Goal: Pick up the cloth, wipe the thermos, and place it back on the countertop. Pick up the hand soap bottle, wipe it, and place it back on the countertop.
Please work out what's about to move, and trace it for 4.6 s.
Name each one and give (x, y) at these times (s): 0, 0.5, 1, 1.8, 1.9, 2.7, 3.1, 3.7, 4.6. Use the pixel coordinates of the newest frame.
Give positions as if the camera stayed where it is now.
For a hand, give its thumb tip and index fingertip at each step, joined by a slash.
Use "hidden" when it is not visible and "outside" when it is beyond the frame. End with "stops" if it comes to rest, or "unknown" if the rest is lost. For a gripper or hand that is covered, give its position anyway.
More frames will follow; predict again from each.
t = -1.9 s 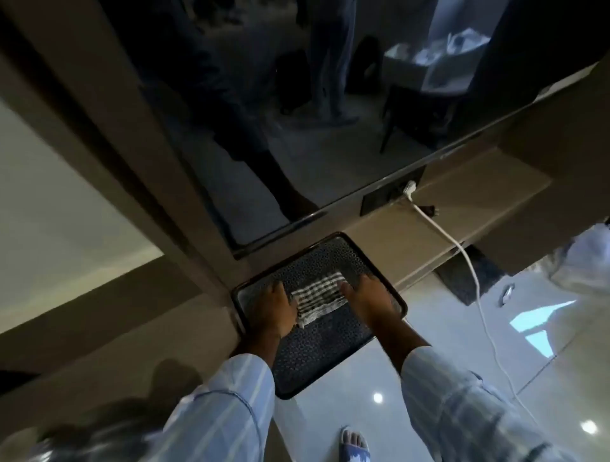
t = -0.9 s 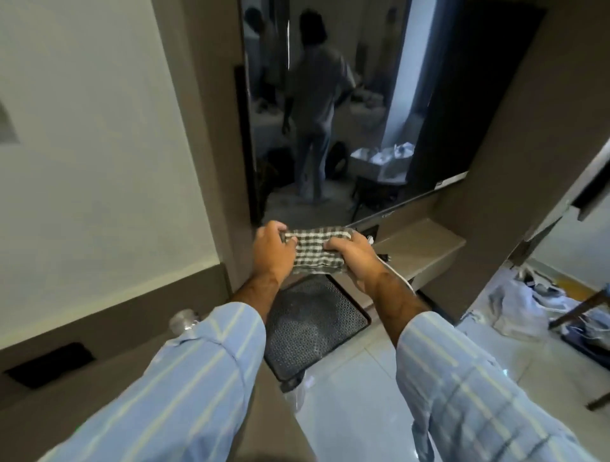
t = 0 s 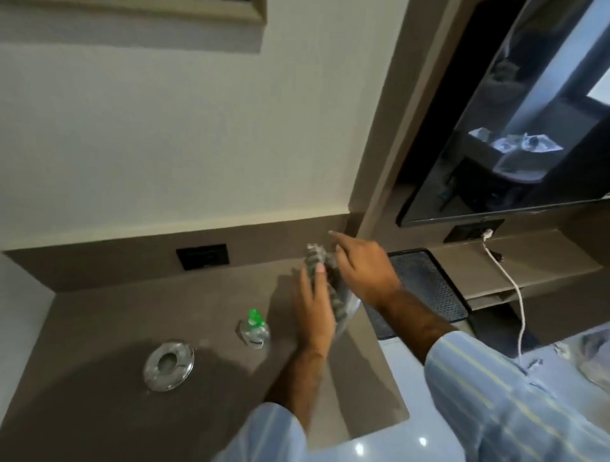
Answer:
checkered cloth: (326, 276) (325, 287) (313, 286) (270, 306) (265, 305) (242, 301) (258, 279) (249, 311) (308, 409)
hand soap bottle with green pump: (254, 331) (254, 331) (254, 331) (265, 342) (261, 332) (252, 280) (267, 247) (265, 256) (267, 289)
left hand: (319, 269)/(318, 263) (316, 289)/(317, 277) (306, 296)/(312, 297) (267, 316)/(262, 303) (264, 314)/(259, 304) (232, 287)/(243, 281) (251, 278)/(256, 263) (243, 316)/(244, 308) (280, 440)/(310, 429)
right hand: (336, 247)/(331, 240) (345, 244)/(332, 232) (344, 248)/(329, 236) (252, 344)/(253, 332) (248, 338)/(249, 325) (255, 273)/(256, 274) (264, 237)/(253, 249) (256, 250)/(257, 243) (258, 299)/(264, 281)

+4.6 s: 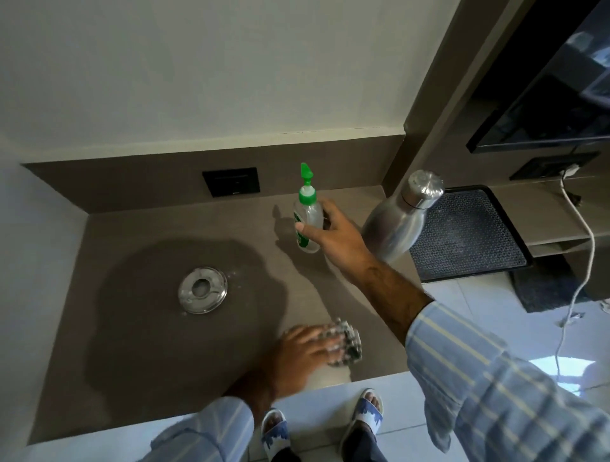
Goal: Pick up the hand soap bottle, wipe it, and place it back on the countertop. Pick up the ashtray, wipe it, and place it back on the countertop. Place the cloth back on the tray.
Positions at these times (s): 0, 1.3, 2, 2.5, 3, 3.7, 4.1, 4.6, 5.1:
checkered cloth: (343, 343) (178, 273) (212, 231) (193, 240) (151, 274) (173, 296) (242, 388) (130, 345) (199, 131)
hand soap bottle with green pump: (308, 217) (291, 270) stops
round metal ashtray: (202, 291) (197, 289) hidden hidden (225, 191) (184, 240) (191, 282) (186, 297) (146, 343)
left hand: (315, 368)/(345, 362) (179, 278)/(180, 264) (198, 255)/(208, 234) (186, 272)/(193, 245) (172, 292)/(168, 273) (168, 325)/(181, 303) (217, 413)/(241, 395) (112, 342)/(140, 321) (158, 137)/(179, 126)
right hand: (295, 230)/(302, 209) (213, 282)/(210, 295) unknown

